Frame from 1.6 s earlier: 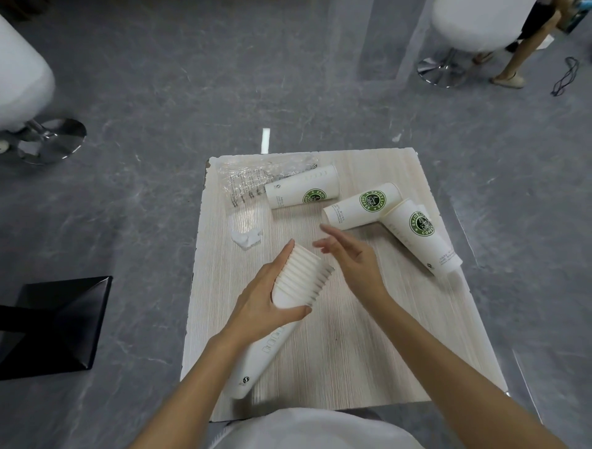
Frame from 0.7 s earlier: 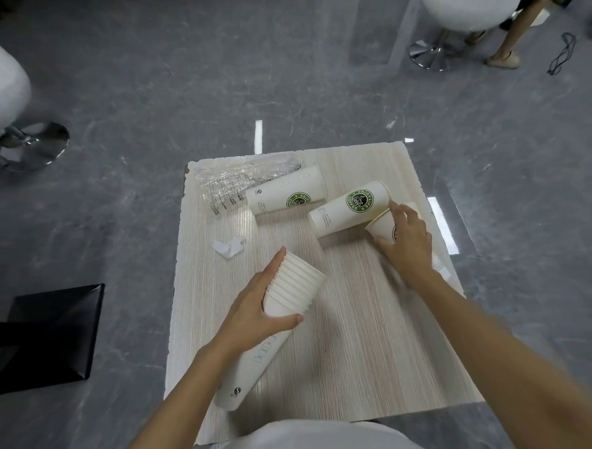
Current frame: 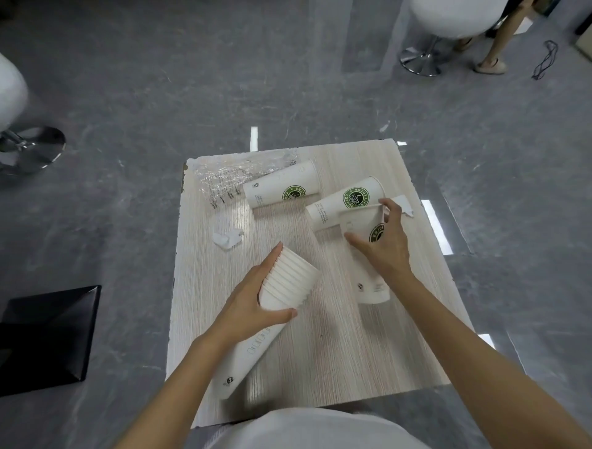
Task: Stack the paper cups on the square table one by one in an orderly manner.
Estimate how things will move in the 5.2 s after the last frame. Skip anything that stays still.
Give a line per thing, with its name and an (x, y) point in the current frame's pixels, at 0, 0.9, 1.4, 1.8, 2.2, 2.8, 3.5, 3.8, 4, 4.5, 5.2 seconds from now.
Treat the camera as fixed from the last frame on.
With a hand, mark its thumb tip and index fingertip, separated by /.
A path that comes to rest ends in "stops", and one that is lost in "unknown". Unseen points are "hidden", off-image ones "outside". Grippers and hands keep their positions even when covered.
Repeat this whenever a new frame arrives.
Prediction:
stack of white paper cups: (265, 321) (258, 354) (266, 344) (267, 339) (270, 331) (271, 317) (263, 311) (259, 313) (259, 316) (260, 322) (252, 312)
white paper cup with green logo: (367, 254) (317, 258) (306, 269) hidden hidden hidden hidden hidden hidden hidden hidden
white paper cup with green logo: (344, 205) (344, 205) (344, 205) (344, 205) (344, 205) (344, 205) (351, 209) (326, 221) (316, 236) (292, 244) hidden
left hand: (298, 312)/(280, 244) (296, 346)/(280, 271) (301, 335)/(279, 260) (302, 331)/(283, 255) (315, 323)/(291, 248) (308, 311)/(285, 244) (295, 301)/(273, 238) (290, 302)/(269, 238) (294, 308)/(274, 241) (297, 310)/(275, 243) (289, 298)/(263, 234)
right hand: (346, 232)/(379, 201) (316, 249)/(354, 219) (313, 271)/(329, 237) (311, 276)/(302, 260) (316, 270)/(311, 253) (385, 201)/(396, 184) (391, 201)/(392, 187) (370, 204)/(362, 187) (344, 219)/(333, 202) (305, 248)/(295, 229) (289, 237)/(282, 226)

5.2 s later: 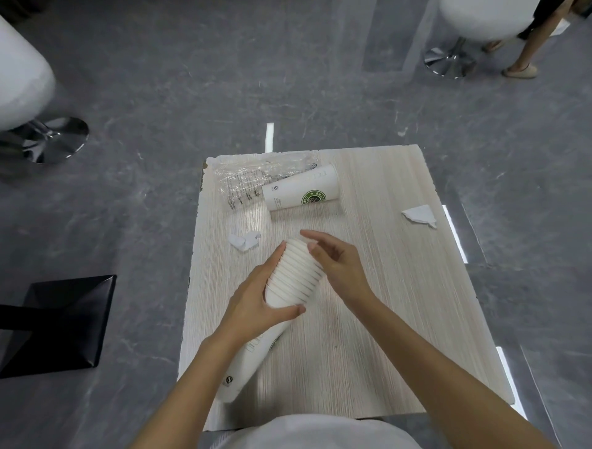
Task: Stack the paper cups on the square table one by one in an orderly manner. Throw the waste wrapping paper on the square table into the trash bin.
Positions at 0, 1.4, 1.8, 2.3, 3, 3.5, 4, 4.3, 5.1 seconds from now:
stack of white paper cups: (268, 321) (250, 302) (257, 308) (262, 310) (272, 258) (277, 186) (278, 181) stops
white paper cup with green logo: (302, 189) (326, 206) (302, 229) hidden hidden hidden hidden hidden hidden
left hand: (308, 310)/(283, 242) (282, 294)/(263, 230) (291, 298)/(271, 231) (296, 299)/(272, 232) (292, 266)/(264, 212) (283, 212)/(265, 162) (281, 208)/(266, 162) (274, 209)/(260, 166) (251, 247)/(252, 231)
right hand: (310, 246)/(303, 234) (370, 191)/(364, 174) (324, 224)/(310, 208) (297, 243)/(293, 223) (267, 249)/(290, 201) (274, 190)/(301, 139) (275, 184)/(302, 138) (279, 191)/(303, 150) (313, 270)/(305, 261)

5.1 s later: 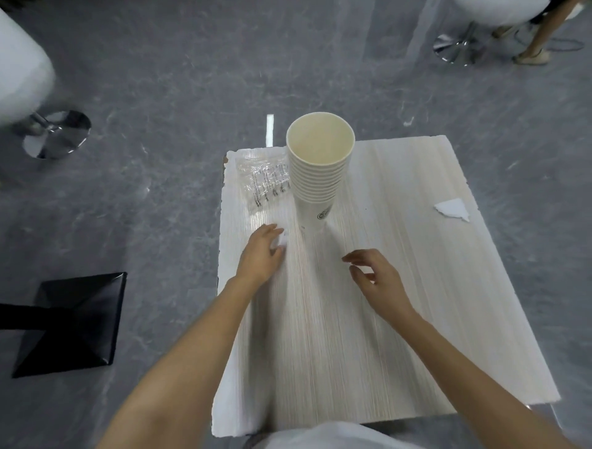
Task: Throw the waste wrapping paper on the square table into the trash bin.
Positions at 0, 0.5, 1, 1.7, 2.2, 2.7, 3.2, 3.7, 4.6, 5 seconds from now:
crumpled white paper scrap: (278, 240) hidden hidden (330, 273) (321, 285) (264, 312) (183, 308) (146, 310) (139, 346) outside
flat white paper scrap: (452, 209) (452, 209) (452, 209) (436, 210) (407, 223) (324, 260) (244, 225) (245, 189) (218, 217) (188, 308)
clear plastic wrapper: (268, 179) (268, 179) (268, 179) (268, 179) (268, 179) (268, 179) (268, 179) (284, 172) (235, 206) (186, 302)
left hand: (281, 245)/(281, 228) (279, 256)/(288, 245) (289, 269)/(299, 258) (317, 274)/(323, 265) (310, 285)/(313, 275) (261, 310)/(268, 306) (193, 302)/(194, 302) (159, 308)/(157, 304) (148, 340)/(150, 335) (155, 433)/(152, 432)
right hand: (353, 269)/(344, 260) (361, 294)/(351, 286) (401, 265)/(393, 257) (439, 217)/(436, 203) (413, 224)/(403, 220) (332, 263)/(322, 257) (244, 222)/(240, 220) (245, 193)/(256, 190) (237, 224)/(218, 211) (199, 303)/(178, 301)

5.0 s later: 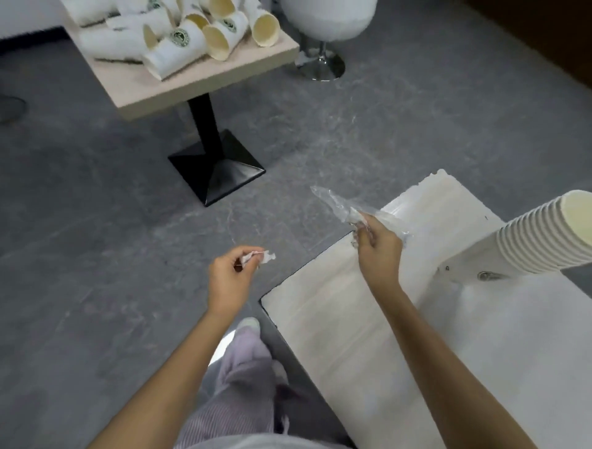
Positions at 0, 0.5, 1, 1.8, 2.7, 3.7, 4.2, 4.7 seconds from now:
crumpled white paper scrap: (258, 257) (34, 416) outside outside outside hidden hidden hidden
flat white paper scrap: (358, 218) (81, 355) outside outside outside hidden hidden hidden
clear plastic wrapper: (359, 215) (83, 342) outside outside outside outside stops
left hand: (259, 256)/(265, 253) (41, 411)/(33, 411) outside outside outside outside outside outside
right hand: (361, 224)/(351, 210) (143, 320)/(120, 315) outside outside outside outside outside outside

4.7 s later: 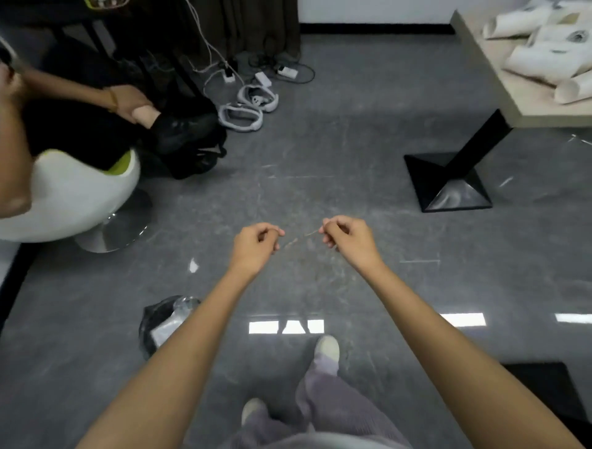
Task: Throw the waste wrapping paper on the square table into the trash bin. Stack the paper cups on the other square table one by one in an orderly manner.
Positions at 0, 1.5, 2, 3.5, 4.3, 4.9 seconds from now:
white paper cup with green logo: (516, 22) (516, 22) (516, 22) (521, 9) outside outside
white paper cup with green logo: hidden (546, 21) (546, 21) (546, 21) (545, 18) outside
left hand: (270, 233)/(282, 236) (498, 15)/(508, 18) outside (523, 16)/outside outside outside
right hand: (326, 222)/(321, 234) (546, 19)/(535, 20) outside outside (568, 13)/(584, 10) outside

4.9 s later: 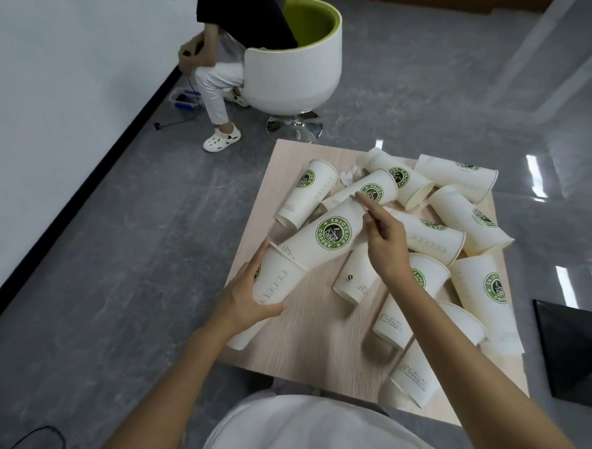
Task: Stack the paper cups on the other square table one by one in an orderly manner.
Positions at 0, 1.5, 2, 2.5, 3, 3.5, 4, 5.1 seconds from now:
white paper cup with green logo: (265, 294) (303, 286) (289, 289) (278, 297) (293, 296) (299, 295) (320, 293) (305, 292)
white paper cup with green logo: (362, 268) (362, 268) (359, 270) (366, 230) (332, 250) (331, 244) hidden hidden
white paper cup with green logo: (411, 298) (411, 298) (411, 298) (411, 298) (411, 298) (411, 298) (411, 298) (390, 292)
left hand: (290, 307)/(266, 237) (329, 292)/(307, 230) (311, 289)/(294, 231) (300, 307)/(295, 243) (314, 303)/(309, 241) (323, 299)/(315, 237) (343, 302)/(337, 237) (329, 302)/(318, 239)
right hand: (366, 218)/(356, 196) (387, 225)/(383, 208) (382, 236)/(367, 223) (411, 203)/(403, 189) (346, 245)/(335, 230) (335, 251)/(330, 234) (374, 246)/(372, 231) (422, 255)/(407, 242)

